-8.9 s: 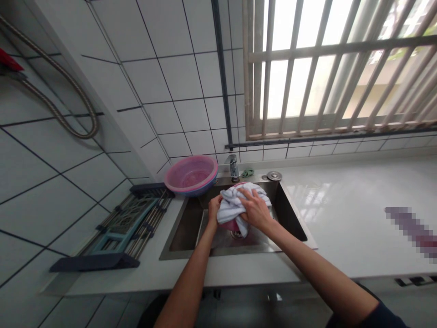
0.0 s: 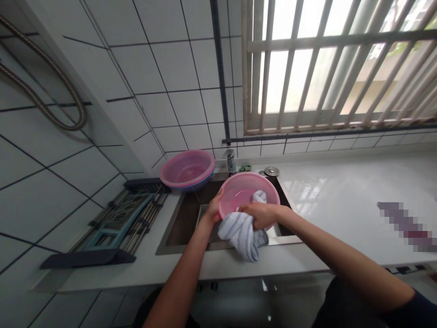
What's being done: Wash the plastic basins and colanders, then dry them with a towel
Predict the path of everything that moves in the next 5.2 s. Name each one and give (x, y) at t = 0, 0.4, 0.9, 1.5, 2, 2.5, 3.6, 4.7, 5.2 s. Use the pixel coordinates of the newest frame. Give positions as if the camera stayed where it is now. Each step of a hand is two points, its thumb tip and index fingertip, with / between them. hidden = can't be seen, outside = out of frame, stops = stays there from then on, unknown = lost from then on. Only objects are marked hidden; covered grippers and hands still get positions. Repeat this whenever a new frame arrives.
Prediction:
pink plastic colander: (249, 200) (250, 207) (249, 207) (236, 194) (244, 206) (254, 220) hidden hidden hidden
white and grey striped towel: (243, 231) (246, 180) (256, 201) (252, 202) (247, 179) (240, 192) (237, 213) (230, 224) (235, 205)
left hand: (224, 189)/(230, 186) (228, 191)/(233, 189) (228, 190)/(230, 186) (216, 186)/(218, 181) unknown
right hand: (248, 230)/(240, 226) (252, 188)/(242, 184) (256, 206)/(257, 204) (263, 203)/(258, 199) (255, 177)/(241, 169) (245, 183)/(235, 181) (241, 217)/(240, 214) (239, 218)/(233, 206) (248, 192)/(247, 182)

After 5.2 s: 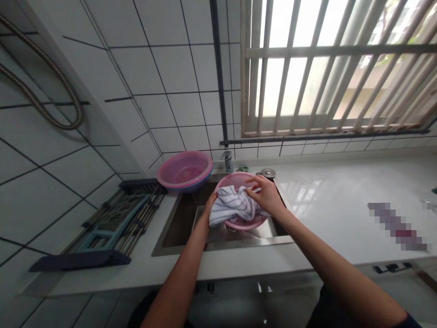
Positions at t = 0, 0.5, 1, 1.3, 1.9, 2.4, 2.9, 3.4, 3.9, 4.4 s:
white and grey striped towel: (233, 206) (227, 212) (234, 201) (239, 214) (231, 208) (252, 196) (238, 182) (271, 171) (237, 193) (251, 216)
right hand: (245, 193)/(244, 183) (225, 215)/(226, 202) (228, 200)/(230, 191) (237, 217)/(238, 212) (225, 214)/(228, 211) (249, 200)/(250, 193) (235, 186)/(227, 182) (269, 169)/(268, 161) (233, 192)/(233, 184) (251, 232)/(240, 231)

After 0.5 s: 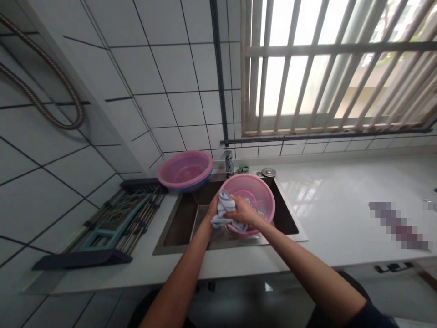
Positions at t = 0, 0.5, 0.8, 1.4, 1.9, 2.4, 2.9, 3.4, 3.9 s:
white and grey striped towel: (228, 211) (235, 200) (240, 213) (232, 207) (253, 196) (239, 181) (272, 171) (237, 192) (252, 215)
right hand: (226, 214)/(227, 201) (229, 199)/(231, 191) (238, 217)/(239, 211) (226, 213)/(229, 210) (250, 199)/(251, 192) (236, 185)/(228, 181) (270, 169)/(269, 161) (233, 191)/(233, 184) (252, 231)/(241, 230)

